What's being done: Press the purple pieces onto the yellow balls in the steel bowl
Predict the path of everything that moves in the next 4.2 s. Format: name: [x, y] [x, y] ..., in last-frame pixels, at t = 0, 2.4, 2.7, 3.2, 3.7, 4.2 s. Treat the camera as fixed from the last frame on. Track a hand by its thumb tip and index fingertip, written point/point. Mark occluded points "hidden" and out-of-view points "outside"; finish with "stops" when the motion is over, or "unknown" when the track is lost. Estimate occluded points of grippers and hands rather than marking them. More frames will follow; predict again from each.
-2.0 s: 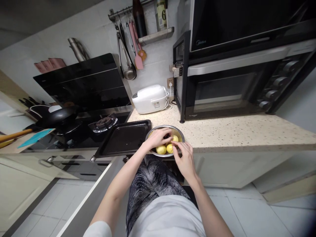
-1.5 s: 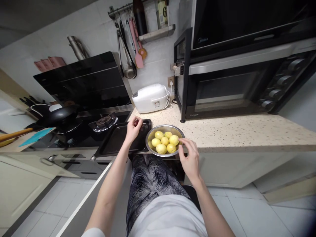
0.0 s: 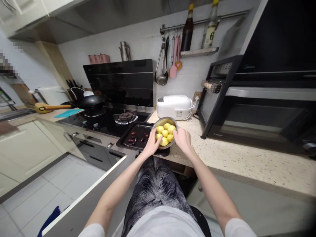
steel bowl: [164, 132] [143, 122] [149, 120] [155, 118] [185, 131] [184, 152]
yellow ball: hidden hidden hidden [145, 131] [142, 136] [157, 149]
left hand: [162, 136]/[157, 127] [143, 121]/[141, 121] [145, 126]/[140, 124] [149, 133]/[144, 128] [147, 135]/[141, 130] [158, 147]/[154, 144]
right hand: [176, 131]/[175, 133] [146, 127]/[140, 119] [154, 124]/[145, 115] [164, 120]/[160, 108] [199, 134]/[197, 133] [201, 156]/[199, 158]

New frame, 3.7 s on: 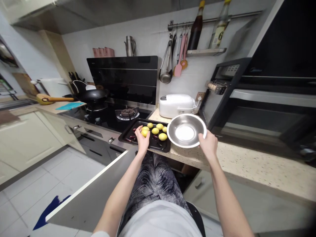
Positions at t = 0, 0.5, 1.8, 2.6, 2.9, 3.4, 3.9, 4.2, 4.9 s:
steel bowl: [187, 130] [186, 151] stops
yellow ball: [145, 133] [161, 146] [193, 155] [194, 153] [194, 153] [195, 157] [190, 157] stops
yellow ball: [162, 137] [162, 137] [162, 137] [162, 137] [162, 137] [162, 137] [164, 136] [165, 135] [181, 144]
left hand: [149, 132]/[143, 127] [161, 144]/[156, 141] [186, 159]/[191, 154] [187, 157]/[189, 150] [190, 158]/[188, 151] [190, 161]/[191, 154] [169, 139]/[175, 136] [162, 140]/[166, 132] [178, 148]/[181, 142]
right hand: [201, 134]/[198, 133] [201, 155]/[198, 157] [196, 167]/[193, 162] [192, 166]/[190, 161] stops

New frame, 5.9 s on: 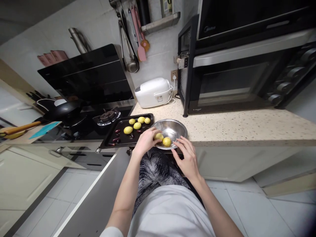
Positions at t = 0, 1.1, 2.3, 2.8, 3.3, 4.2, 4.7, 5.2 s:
yellow ball: [159, 137] [164, 132] stops
yellow ball: [128, 130] [128, 130] [159, 137] stops
yellow ball: [137, 126] [137, 126] [137, 126] [137, 126] [137, 126] [135, 127] [132, 124] [162, 127]
left hand: [160, 140]/[162, 134] [129, 132]/[129, 126] [158, 141]/[161, 134] [160, 142]/[162, 134] [161, 139]/[162, 130] [150, 156]/[154, 152] [151, 156]/[155, 152] [161, 155]/[165, 148]
right hand: [173, 149]/[172, 143] [173, 149]/[172, 143] [173, 149]/[172, 143] [173, 149]/[171, 143] [174, 149]/[172, 142] [140, 126]/[135, 125] [138, 125]/[134, 124] [170, 129]/[165, 125]

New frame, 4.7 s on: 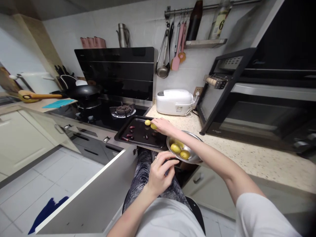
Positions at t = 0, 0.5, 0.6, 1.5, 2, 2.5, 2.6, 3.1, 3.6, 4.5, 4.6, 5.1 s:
yellow ball: [154, 126] [188, 138] [190, 140] [189, 143] [192, 149] stops
yellow ball: [164, 126] [164, 126] [164, 126] [164, 126] [164, 126] [164, 126] [164, 127] [166, 125] [186, 138] [188, 141] stops
left hand: [172, 164]/[181, 163] [179, 167]/[186, 161] [180, 168]/[186, 162] [181, 169]/[187, 162] [179, 169]/[186, 162] [181, 170]/[187, 162] [181, 170]/[188, 162] [180, 171]/[187, 162] [181, 170]/[188, 162] [181, 170]/[188, 161] [181, 169]/[188, 161] [160, 132]/[163, 126]
right hand: [156, 128]/[151, 125] [189, 142]/[184, 136] [191, 144]/[186, 139] [192, 142]/[182, 137] [193, 142]/[183, 136] [168, 127]/[165, 123] [164, 127]/[163, 124] [166, 129]/[165, 123] [187, 142]/[182, 136] [195, 145]/[188, 142] [197, 151]/[190, 146] [197, 162]/[192, 155]

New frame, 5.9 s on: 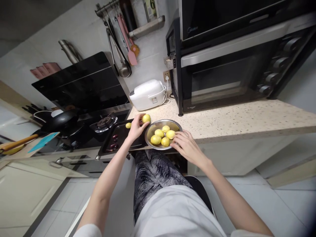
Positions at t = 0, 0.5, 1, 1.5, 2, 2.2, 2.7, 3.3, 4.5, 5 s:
yellow ball: [146, 118] [170, 135] [171, 138] [172, 137] [173, 136] [173, 137] stops
yellow ball: [128, 125] [128, 125] [128, 125] [128, 125] [128, 125] [128, 125] [128, 125] [129, 126] [163, 135] [164, 135]
left hand: [149, 123]/[147, 116] [172, 141]/[174, 131] [170, 147]/[171, 126] [168, 146]/[170, 129] [163, 147]/[171, 129] [164, 148]/[171, 129] [159, 140]/[161, 125] [128, 129]/[131, 123] [165, 138]/[165, 131] [163, 137]/[165, 132]
right hand: [170, 145]/[170, 145] [172, 143]/[171, 144] [173, 138]/[175, 137] [171, 139]/[173, 136] [170, 140]/[171, 134] [171, 140]/[171, 135] [172, 138]/[172, 134] [174, 141]/[169, 143] [172, 146]/[169, 143] [172, 146]/[169, 143]

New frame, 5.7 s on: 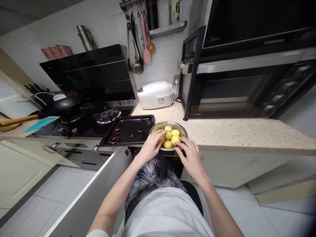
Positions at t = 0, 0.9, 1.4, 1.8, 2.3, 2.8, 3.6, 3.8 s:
left hand: [163, 140]/[168, 132] [163, 158]/[168, 151] [163, 158]/[169, 150] [164, 158]/[170, 149] [162, 158]/[167, 149] [157, 154]/[162, 146] [132, 143]/[133, 138] [130, 141]/[128, 137]
right hand: [176, 147]/[174, 144] [168, 136]/[168, 133] [169, 134]/[166, 135] [166, 129]/[164, 130] [146, 120]/[144, 119] [143, 123]/[142, 120] [140, 135]/[137, 135] [137, 133]/[134, 132]

